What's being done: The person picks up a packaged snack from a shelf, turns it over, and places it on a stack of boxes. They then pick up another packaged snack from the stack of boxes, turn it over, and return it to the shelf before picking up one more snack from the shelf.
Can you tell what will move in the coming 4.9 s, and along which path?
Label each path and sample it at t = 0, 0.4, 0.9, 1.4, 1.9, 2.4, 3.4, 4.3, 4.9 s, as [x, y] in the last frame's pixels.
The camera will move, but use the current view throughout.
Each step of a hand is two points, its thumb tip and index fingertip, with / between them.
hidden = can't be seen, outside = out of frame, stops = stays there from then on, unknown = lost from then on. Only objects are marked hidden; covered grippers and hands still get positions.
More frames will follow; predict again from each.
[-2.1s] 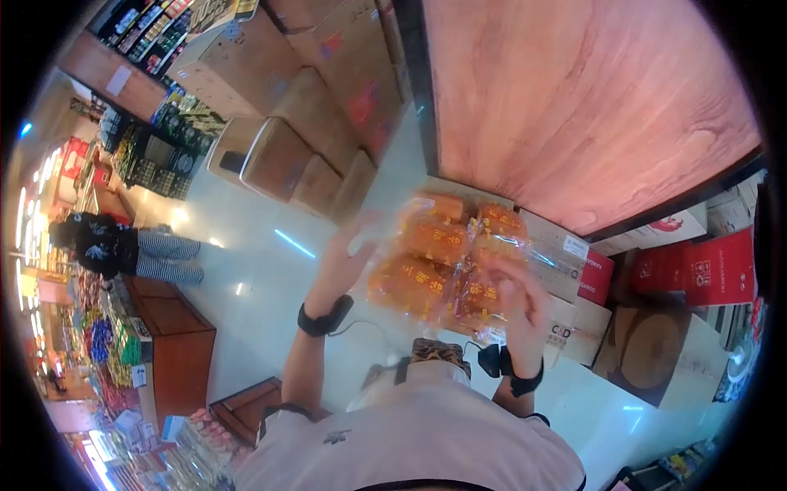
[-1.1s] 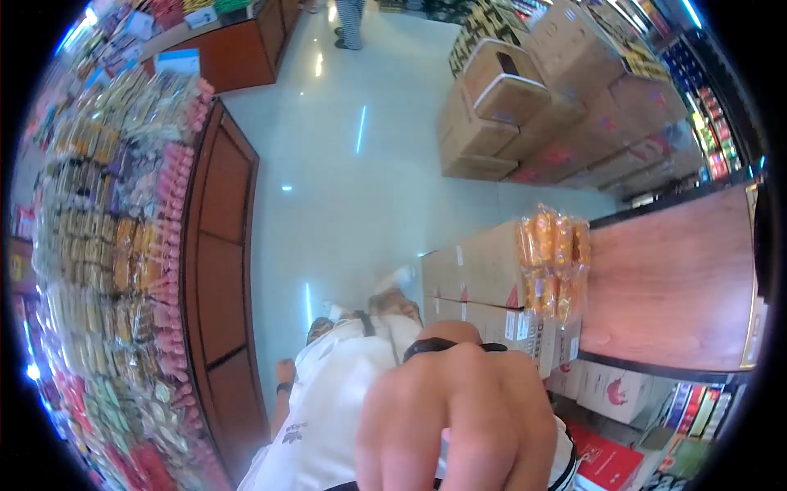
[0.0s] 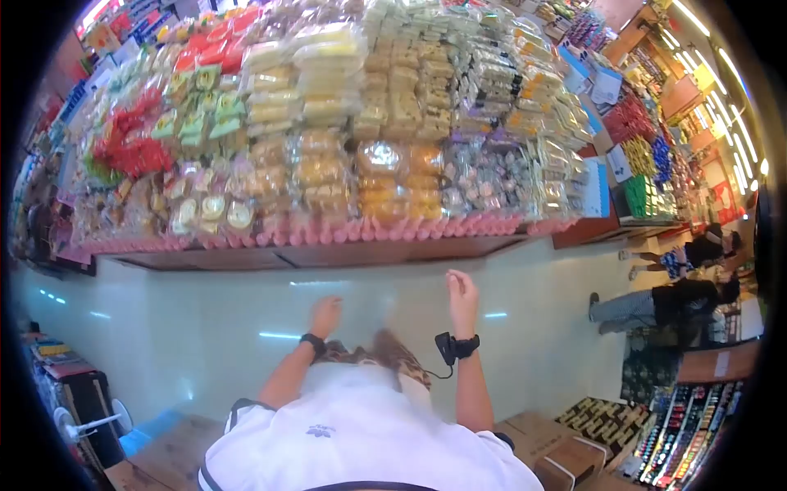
left hand: [339, 305]/[339, 299] [406, 183]/[397, 160] [404, 180]/[383, 156] unknown
right hand: [453, 277]/[450, 273] [433, 179]/[442, 164] [408, 172]/[421, 151] [405, 175]/[421, 150] [419, 177]/[428, 156] [434, 197]/[437, 175] [435, 186]/[441, 172] [430, 203]/[432, 179] [437, 203]/[442, 183]

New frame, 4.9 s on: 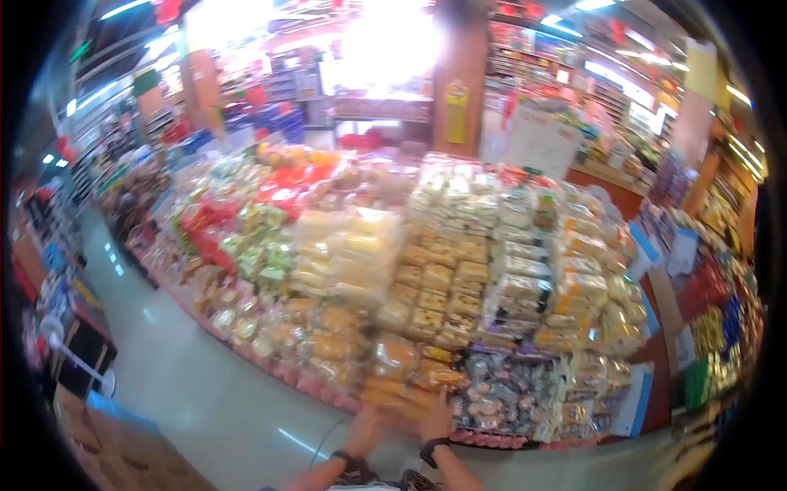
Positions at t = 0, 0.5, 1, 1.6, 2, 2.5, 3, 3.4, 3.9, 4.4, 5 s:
left hand: [383, 430]/[382, 417] [382, 441]/[388, 436] [382, 466]/[386, 466] outside outside outside unknown
right hand: [424, 411]/[439, 393] [424, 471]/[430, 464] outside outside outside unknown

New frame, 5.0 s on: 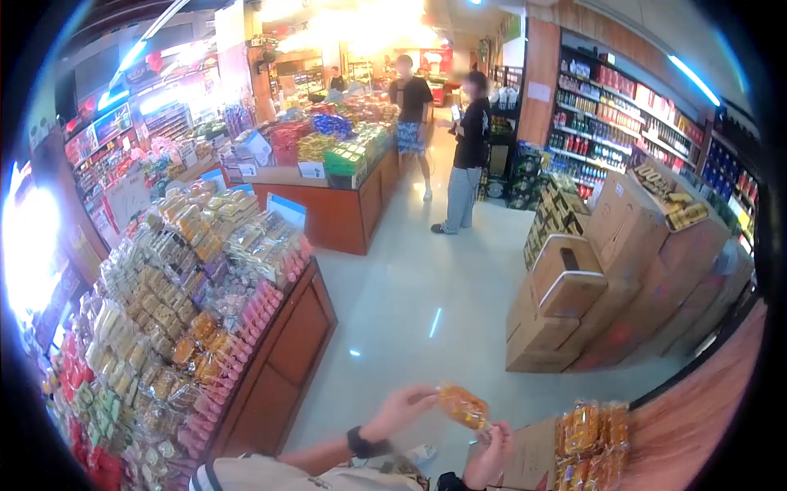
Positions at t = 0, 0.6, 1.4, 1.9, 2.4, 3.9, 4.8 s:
orange bread in clear wrapper: [462, 406] [280, 436] [266, 387] [314, 348] [295, 340] [187, 359] [190, 356]
left hand: [435, 400]/[437, 394] [212, 444]/[216, 439] [213, 407]/[212, 398] [264, 341]/[269, 334] [248, 323]/[254, 321] [165, 327]/[167, 328] [207, 310]/[212, 313]
right hand: [495, 430]/[494, 427] [286, 456]/[282, 451] [274, 385]/[276, 384] [329, 319]/[328, 319] [310, 308]/[310, 307] [213, 314]/[216, 313] [296, 319]/[301, 320]

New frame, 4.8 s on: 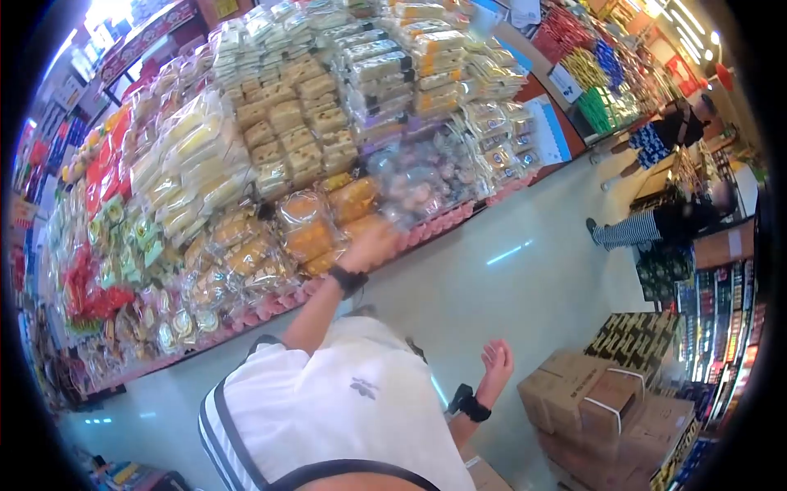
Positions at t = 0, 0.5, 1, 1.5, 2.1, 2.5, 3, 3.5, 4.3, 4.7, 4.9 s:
orange bread in clear wrapper: hidden hidden hidden hidden hidden outside outside outside outside outside [504, 487]
left hand: [397, 235]/[399, 240] [361, 208]/[362, 190] [405, 232]/[408, 218] [440, 280]/[443, 264] [387, 353]/[395, 326] [295, 379]/[296, 356] [440, 475]/[450, 460] outside outside outside outside
right hand: [504, 349]/[502, 341] [494, 357]/[492, 351] [495, 351]/[496, 342] [526, 364]/[525, 355] [493, 470]/[496, 463] [452, 485]/[460, 479] outside outside outside outside outside

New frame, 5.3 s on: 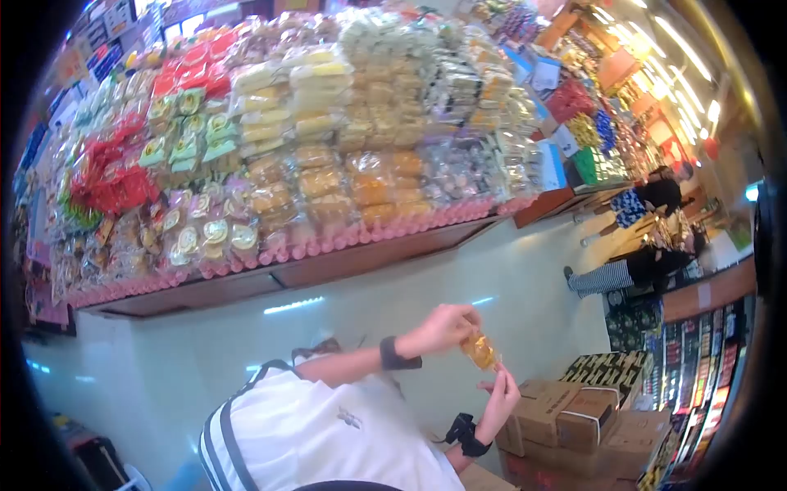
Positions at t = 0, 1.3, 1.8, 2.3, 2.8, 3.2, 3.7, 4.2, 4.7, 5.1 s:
orange bread in clear wrapper: [481, 351] [416, 185] stops
left hand: [474, 330]/[476, 324] [414, 190]/[411, 185] [430, 176]/[426, 173] [454, 137]/[453, 136] [425, 158]/[427, 159] [422, 182]/[426, 180] [451, 210]/[455, 210] [514, 309]/[517, 306] [539, 375]/[544, 373] [548, 424]/[550, 424]
right hand: [503, 371]/[499, 362] [449, 200]/[449, 196] [510, 202]/[508, 200] [522, 243]/[522, 244] [512, 242]/[514, 240] [506, 311]/[510, 311] [515, 348]/[520, 346] [515, 431]/[518, 428] [532, 479]/[536, 473] outside

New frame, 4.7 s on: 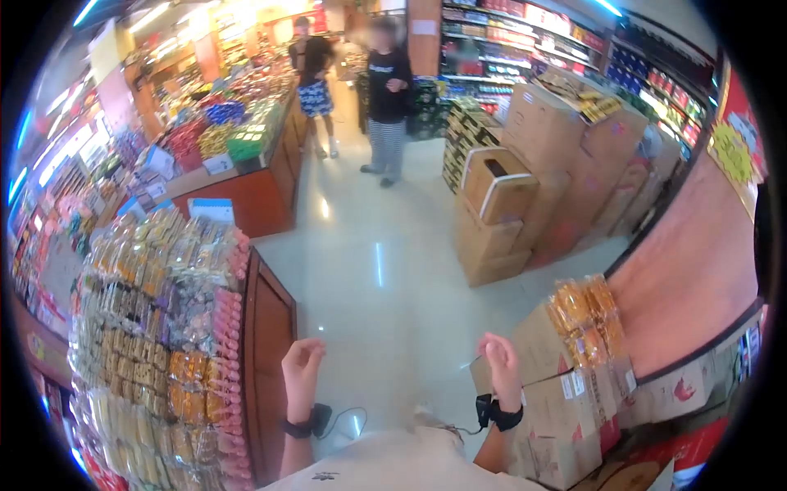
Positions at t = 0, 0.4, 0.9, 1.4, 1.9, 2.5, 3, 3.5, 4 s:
left hand: [318, 350]/[320, 343] [401, 333]/[403, 329] [406, 314]/[409, 308] [297, 294]/[300, 289] [304, 276]/[307, 274] [497, 275]/[499, 271] [591, 283]/[597, 264] [592, 287]/[595, 276] [602, 282]/[606, 269]
right hand: [489, 347]/[486, 336] [605, 380]/[600, 360] [609, 445]/[564, 436] [394, 383]/[283, 336] [346, 318]/[275, 276] [618, 335]/[613, 328] [620, 328]/[624, 322] [609, 319]/[610, 315] [618, 310]/[617, 307]

